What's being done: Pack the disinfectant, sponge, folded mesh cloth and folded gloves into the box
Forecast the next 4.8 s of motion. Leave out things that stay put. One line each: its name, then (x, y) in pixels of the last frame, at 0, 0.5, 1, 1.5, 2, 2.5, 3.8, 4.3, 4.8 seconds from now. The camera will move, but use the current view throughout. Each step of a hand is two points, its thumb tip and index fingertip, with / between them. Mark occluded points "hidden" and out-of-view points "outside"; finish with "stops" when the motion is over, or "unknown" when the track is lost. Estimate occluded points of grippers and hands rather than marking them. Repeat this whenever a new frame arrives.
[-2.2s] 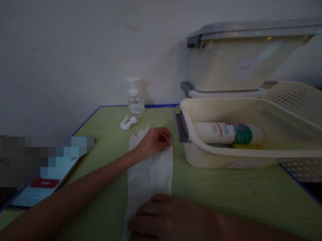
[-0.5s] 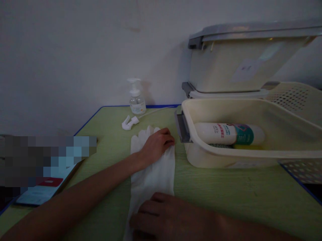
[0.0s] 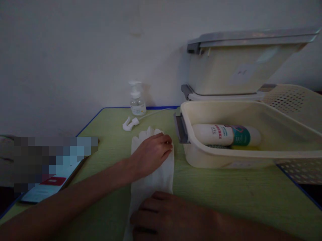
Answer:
left hand: (171, 148)/(170, 152) (168, 164)/(175, 154) (168, 165)/(175, 154) (153, 128)/(156, 126) (152, 131)/(158, 131) (156, 132)/(161, 134) (156, 130)/(160, 131) (158, 130)/(161, 131) (156, 131)/(162, 132)

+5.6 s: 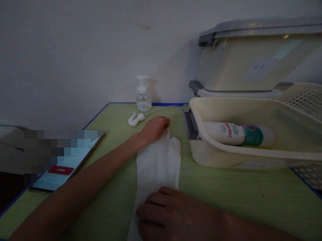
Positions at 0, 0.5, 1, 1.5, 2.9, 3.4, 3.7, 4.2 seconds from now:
left hand: (163, 126)/(165, 129) (165, 125)/(166, 130) (166, 124)/(164, 129) (167, 133)/(167, 135) (153, 124)/(154, 126) (155, 126)/(155, 126) (157, 126)/(157, 124) (157, 125)/(159, 124)

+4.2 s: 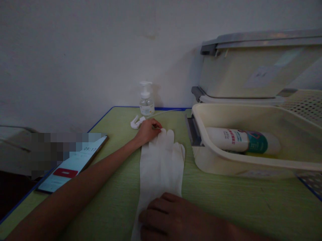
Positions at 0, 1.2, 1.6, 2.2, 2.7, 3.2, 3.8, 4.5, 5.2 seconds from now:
left hand: (159, 130)/(162, 128) (156, 130)/(161, 129) (156, 130)/(162, 131) (156, 129)/(161, 128) (161, 130)/(159, 136) (149, 126)/(153, 127) (151, 131)/(152, 131) (151, 130)/(156, 130) (153, 132)/(154, 131)

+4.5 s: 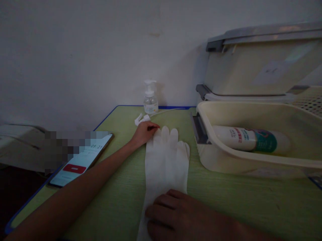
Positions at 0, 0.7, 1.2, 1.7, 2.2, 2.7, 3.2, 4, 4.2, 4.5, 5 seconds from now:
left hand: (155, 128)/(160, 128) (158, 130)/(158, 129) (155, 128)/(154, 126) (155, 129)/(156, 130) (148, 134)/(149, 133) (149, 135)/(149, 135) (149, 133)/(150, 135) (148, 133)/(151, 135) (148, 133)/(150, 135) (150, 129)/(153, 125) (151, 137)/(157, 126)

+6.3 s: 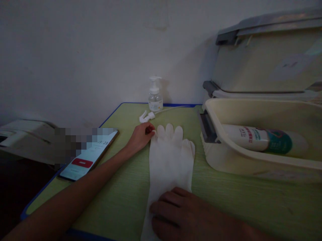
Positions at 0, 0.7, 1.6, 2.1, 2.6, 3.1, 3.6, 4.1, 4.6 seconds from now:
left hand: (153, 132)/(154, 132) (153, 129)/(155, 131) (154, 132)/(154, 133) (152, 131)/(154, 131) (154, 131)/(156, 133) (154, 129)/(158, 129) (171, 141)/(172, 129) (178, 157)/(177, 135) (174, 148)/(175, 131)
right hand: (157, 236)/(160, 227) (157, 235)/(161, 226) (157, 236)/(161, 228) outside/(161, 232) (157, 234)/(160, 226) (158, 237)/(159, 228) (157, 237)/(158, 228) (156, 235)/(158, 228) (164, 220)/(154, 219)

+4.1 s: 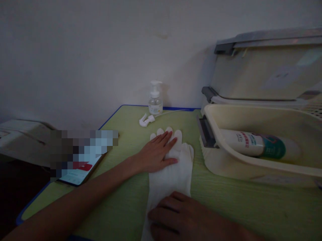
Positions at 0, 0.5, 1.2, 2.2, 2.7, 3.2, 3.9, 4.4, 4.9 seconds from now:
stacked pair of white gloves: (170, 179) (170, 182) (170, 188) (168, 195) (169, 193) (169, 195) (169, 189) stops
left hand: (178, 161)/(177, 138) (173, 151)/(175, 134) outside outside/(167, 237) outside (181, 166)/(187, 164) (182, 150)/(185, 150) (189, 147)/(191, 150) (190, 146)/(195, 150)
right hand: (155, 240)/(157, 233) (164, 224)/(154, 223) outside outside outside outside outside outside outside

